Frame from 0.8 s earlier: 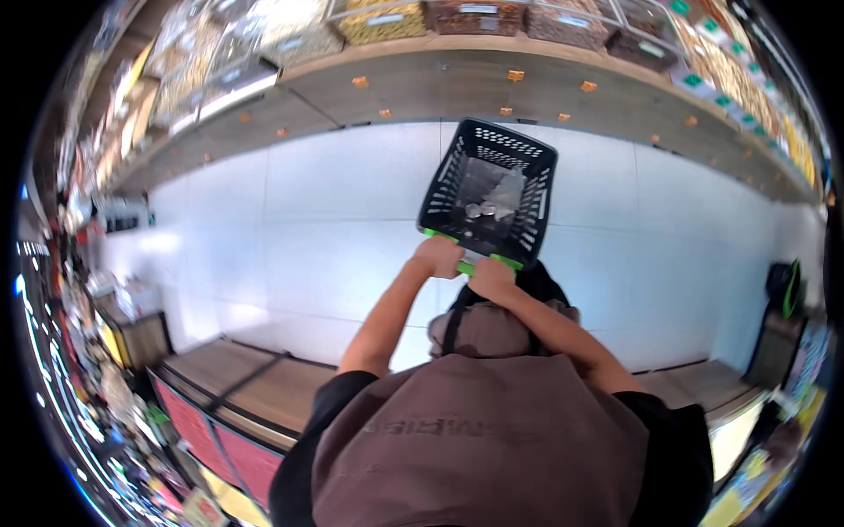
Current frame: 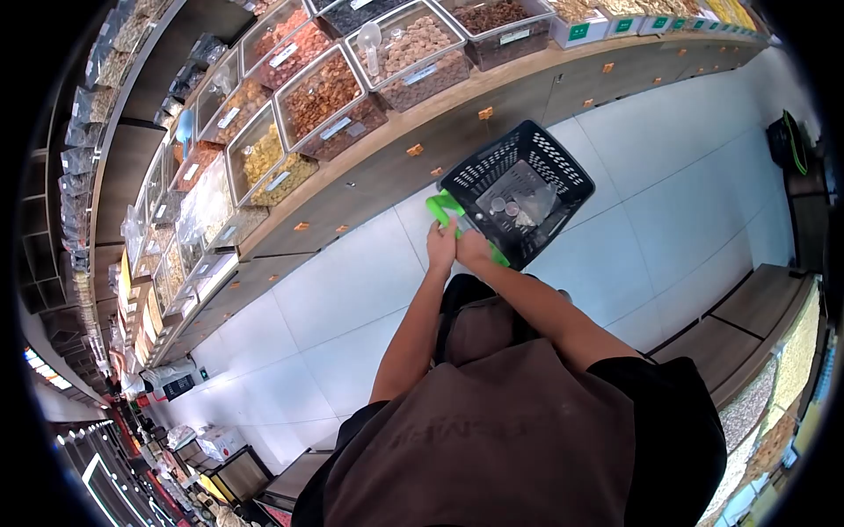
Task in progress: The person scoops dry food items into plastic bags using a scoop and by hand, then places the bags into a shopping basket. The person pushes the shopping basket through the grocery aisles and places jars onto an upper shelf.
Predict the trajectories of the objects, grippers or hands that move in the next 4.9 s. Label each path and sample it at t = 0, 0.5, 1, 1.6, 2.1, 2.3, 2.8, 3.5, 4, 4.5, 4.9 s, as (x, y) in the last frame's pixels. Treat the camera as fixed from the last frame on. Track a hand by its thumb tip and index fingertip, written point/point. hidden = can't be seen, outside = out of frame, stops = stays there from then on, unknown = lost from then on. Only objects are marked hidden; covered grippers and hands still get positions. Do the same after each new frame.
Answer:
black shopping basket with green handle: (517, 198) (568, 169) (572, 156) (565, 152) stops
clear jar of red dried fruit: (510, 209) (510, 209) (510, 209) (510, 209) (510, 209) (510, 209) (510, 209) (563, 158) (632, 145) (648, 200) (685, 191)
clear jar of dark brown dried food: (497, 204) (497, 204) (497, 204) (497, 204) (497, 204) (497, 204) (497, 204) (584, 161) (666, 134) (706, 185) (712, 189)
left hand: (454, 223)/(444, 219) (519, 113)/(512, 107) (551, 62)/(546, 61) (554, 207)/(555, 204) (572, 229)/(570, 229) (575, 211)/(574, 212) (554, 168)/(549, 168) (574, 157)/(566, 145) (603, 117)/(634, 119) (605, 188)/(638, 181) (645, 174)/(667, 182)
right hand: (452, 238)/(464, 244) (496, 133)/(503, 144) (537, 187)/(540, 200) (566, 201)/(570, 205) (588, 219)/(591, 230) (579, 218)/(582, 219) (575, 172)/(576, 168) (587, 158)/(587, 146) (671, 97)/(645, 114) (691, 167)/(671, 181) (698, 162)/(681, 184)

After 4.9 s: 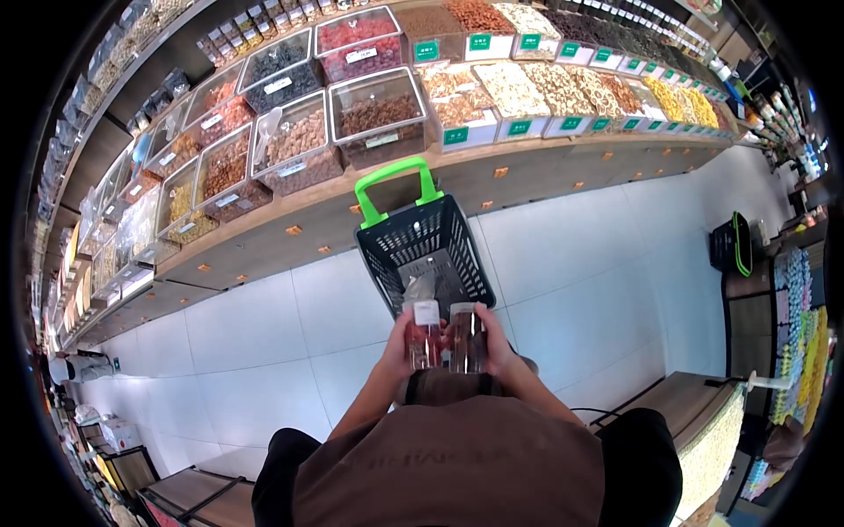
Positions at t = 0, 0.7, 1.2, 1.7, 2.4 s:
clear jar of red dried fruit: (423, 335) (573, 226) (554, 158) (560, 83) outside
clear jar of dark brown dried food: (467, 337) (609, 228) (587, 152) (582, 91) outside
left hand: (404, 307)/(438, 317) (554, 189)/(581, 206) (534, 129)/(552, 138) (550, 62)/(552, 72) outside
right hand: (485, 299)/(452, 322) (623, 200)/(597, 209) (584, 127)/(570, 138) (581, 72)/(570, 82) outside

